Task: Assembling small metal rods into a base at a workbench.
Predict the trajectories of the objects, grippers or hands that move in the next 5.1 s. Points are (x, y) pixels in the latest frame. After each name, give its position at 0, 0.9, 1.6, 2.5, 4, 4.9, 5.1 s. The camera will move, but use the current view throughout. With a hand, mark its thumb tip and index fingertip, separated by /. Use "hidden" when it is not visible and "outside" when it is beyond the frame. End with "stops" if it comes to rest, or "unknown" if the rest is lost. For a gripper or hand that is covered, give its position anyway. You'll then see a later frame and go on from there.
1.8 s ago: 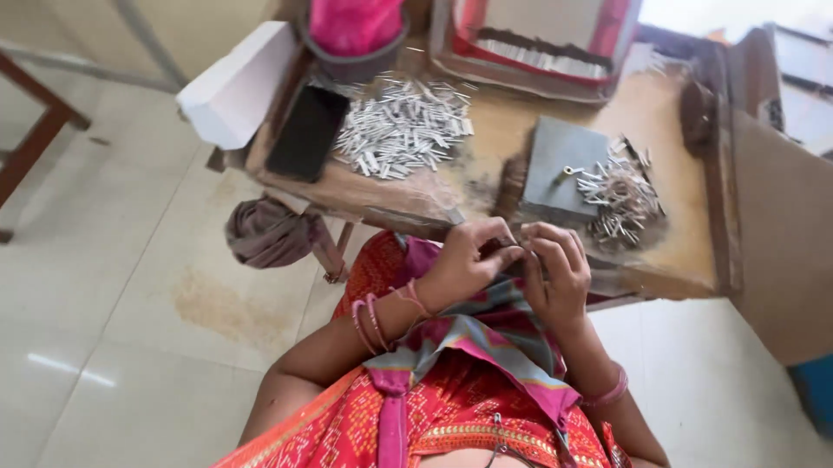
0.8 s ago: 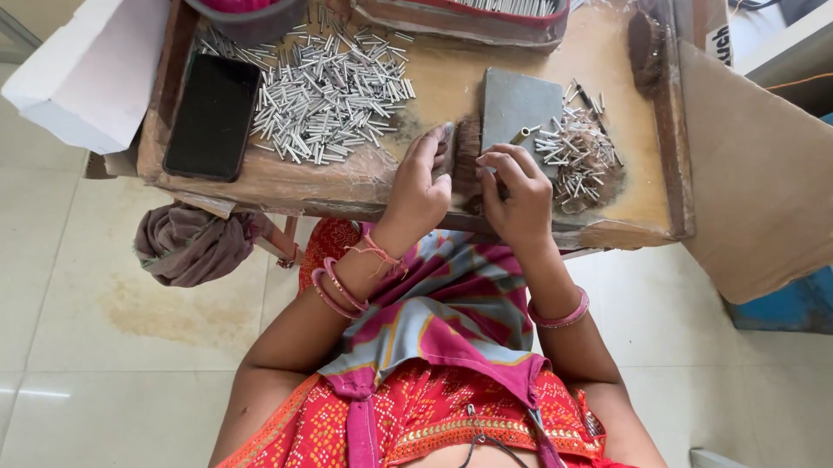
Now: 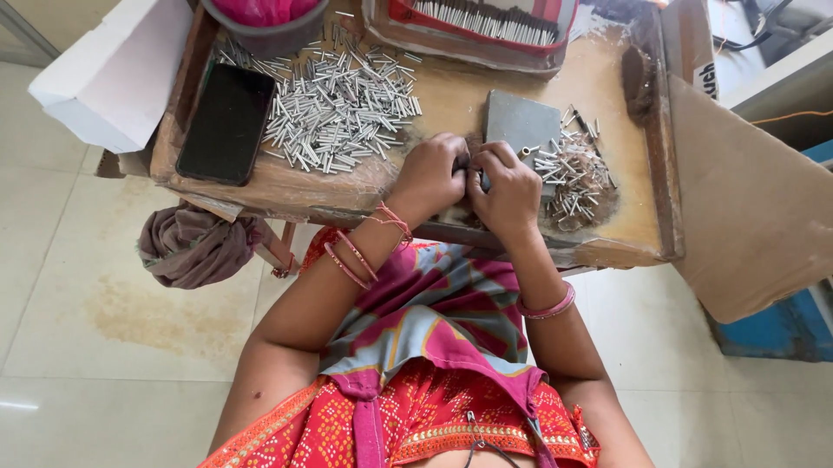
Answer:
small silver metal tube: hidden hidden hidden hidden (502, 221) (492, 245) (487, 241)
tuft of brown bristles: hidden hidden (490, 228) (522, 226) (496, 226) (492, 244) (498, 244)
left hand: (460, 167)/(460, 157) (459, 173)/(464, 129) (489, 232)/(485, 231) (392, 150)/(405, 143) (490, 228)/(502, 222) (487, 256)/(500, 254) (482, 247)/(478, 240)
right hand: (471, 172)/(473, 165) (484, 232)/(484, 224) (488, 253)/(483, 240) (527, 222)/(532, 218) (505, 230)/(503, 228) (497, 260)/(495, 250) (510, 253)/(508, 248)

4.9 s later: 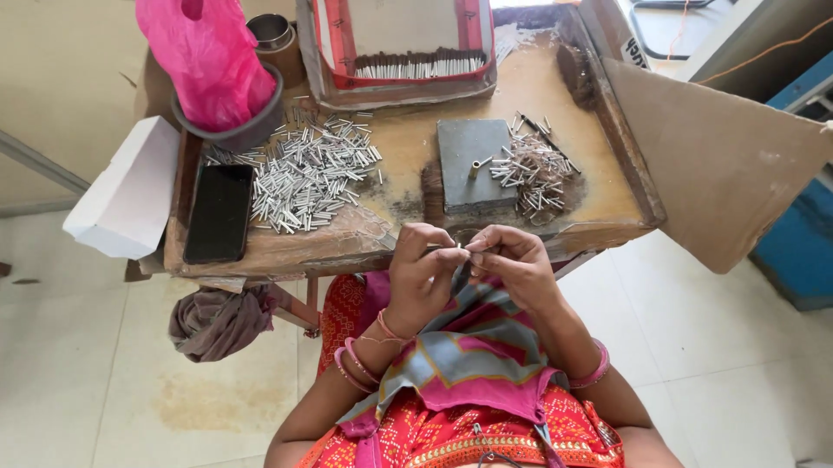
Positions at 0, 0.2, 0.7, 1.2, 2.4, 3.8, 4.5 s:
left hand: (457, 259)/(465, 253) (458, 253)/(451, 247) (465, 255)/(454, 251) (462, 252)/(454, 247) (469, 250)/(462, 262) (423, 144)/(433, 149) (412, 177)/(409, 173)
right hand: (476, 262)/(472, 253) (484, 251)/(480, 247) (482, 251)/(481, 246) (476, 251)/(474, 235) (482, 253)/(483, 246) (433, 221)/(428, 206) (432, 186)/(431, 180)

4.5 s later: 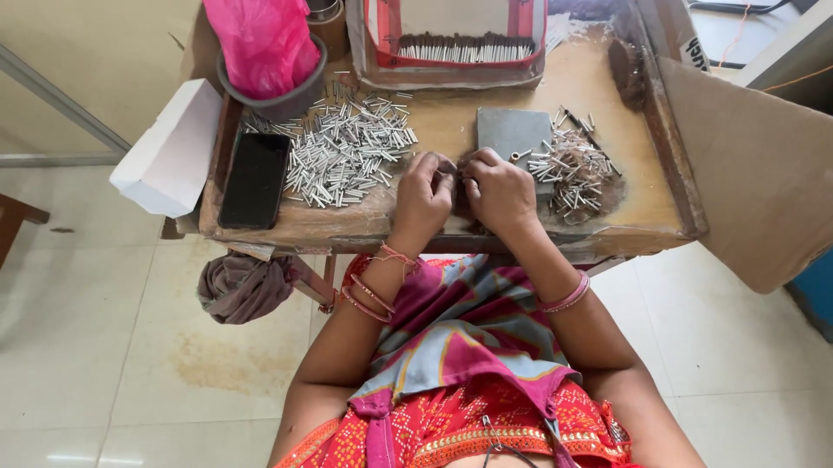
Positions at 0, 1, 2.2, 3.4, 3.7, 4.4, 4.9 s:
tuft of brown bristles: (459, 173) (483, 229) (511, 244) (455, 231) (487, 245) (540, 225) (543, 223)
left hand: (449, 169)/(446, 164) (464, 152)/(463, 146) (504, 246)/(509, 241) (448, 232)/(445, 230) (479, 249)/(479, 247) (467, 218)/(473, 200) (460, 188)/(458, 168)
right hand: (467, 180)/(466, 174) (491, 235)/(491, 225) (517, 256)/(511, 257) (475, 246)/(478, 225) (498, 253)/(498, 244) (545, 226)/(544, 221) (545, 224)/(544, 220)

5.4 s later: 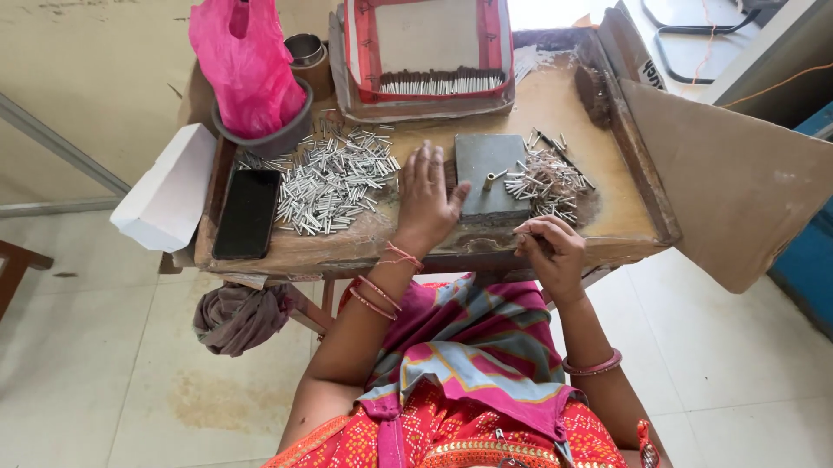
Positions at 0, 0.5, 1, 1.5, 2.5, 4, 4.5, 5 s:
small silver metal tube: hidden hidden hidden (475, 242) (482, 257) (485, 259) (489, 260) (491, 263)
tuft of brown bristles: (518, 231) (520, 232) (502, 233) (480, 246) (491, 257) (492, 259) (497, 261) (498, 264)
left hand: (461, 180)/(436, 151) (412, 183)/(410, 170) (431, 234)/(431, 223) (468, 249)/(470, 237) (479, 262)/(467, 255) (482, 260)/(476, 258) (487, 260)/(479, 256) (492, 261)/(481, 268)
right hand: (523, 233)/(520, 229) (523, 235)/(524, 228) (506, 233)/(506, 230) (492, 245)/(485, 246) (503, 259)/(501, 255) (500, 260)/(495, 246) (500, 260)/(501, 254) (500, 263)/(504, 260)

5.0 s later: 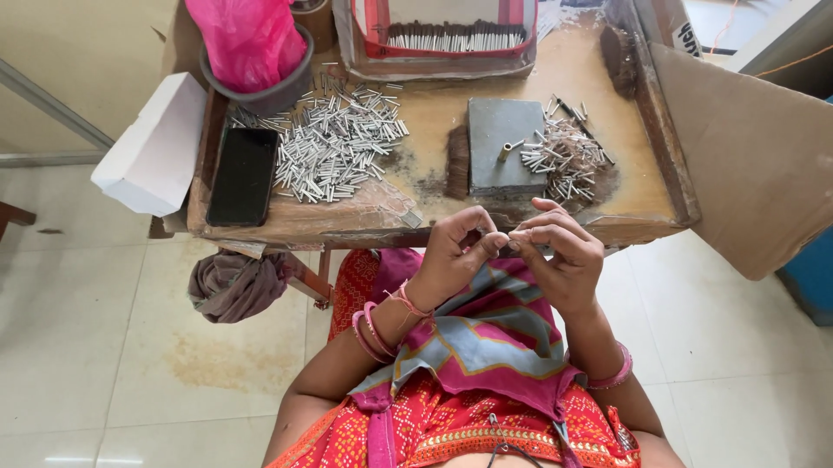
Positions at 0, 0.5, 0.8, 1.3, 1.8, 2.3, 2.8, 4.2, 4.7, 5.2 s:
small brass cylinder: (505, 152) (505, 152) (505, 152) (505, 152) (505, 152) (505, 152) (505, 152) (492, 151) (493, 164) (486, 169)
small silver metal tube: (504, 238) (481, 209) hidden hidden hidden hidden hidden hidden hidden hidden
tuft of brown bristles: (510, 239) (486, 210) hidden hidden hidden hidden hidden hidden hidden hidden
tuft of brown bristles: hidden hidden hidden hidden hidden (460, 183) (466, 220) (518, 207) (507, 159) hidden
left hand: (504, 236)/(491, 243) (480, 205)/(476, 218) (394, 104)/(371, 74) (402, 148)/(426, 141) (444, 173)/(445, 166) (450, 191)/(448, 181) (454, 195)/(456, 186) (498, 153)/(491, 130) (492, 174)/(486, 164) (489, 177)/(487, 162)
right hand: (514, 239)/(519, 236) (500, 217)/(499, 205) (557, 155)/(559, 149) (514, 186)/(514, 181) (462, 191)/(460, 178) (468, 186)/(470, 177) (470, 230)/(469, 218) (527, 203)/(522, 200) (517, 156)/(514, 156) (497, 171)/(495, 156)

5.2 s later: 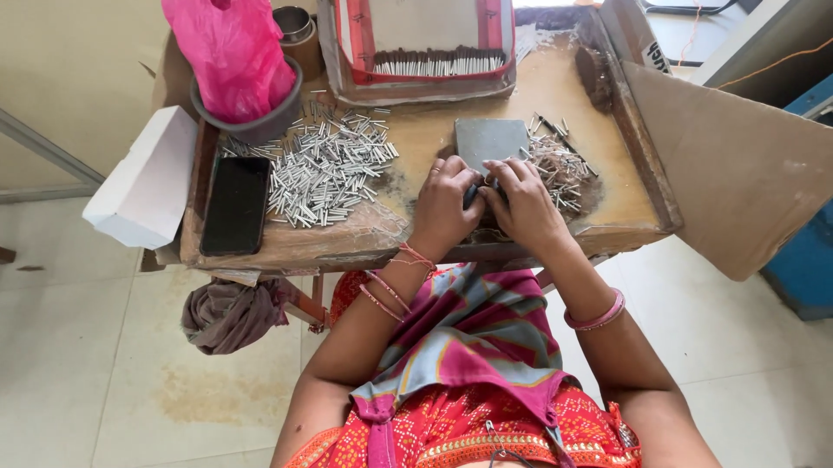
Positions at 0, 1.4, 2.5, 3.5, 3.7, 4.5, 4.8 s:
tuft of brown bristles: hidden (489, 217) (504, 234) (488, 260) (492, 248) (494, 248) (500, 247)
left hand: (483, 194)/(480, 180) (479, 217)/(475, 221) (390, 205)/(392, 193) (483, 258)/(492, 250) (483, 256)/(487, 251) (483, 252)/(471, 247) (483, 252)/(476, 247)
right hand: (490, 189)/(487, 175) (539, 215)/(534, 217) (506, 233)/(506, 229) (498, 263)/(491, 251) (500, 255)/(497, 248) (505, 251)/(505, 245) (504, 255)/(504, 228)

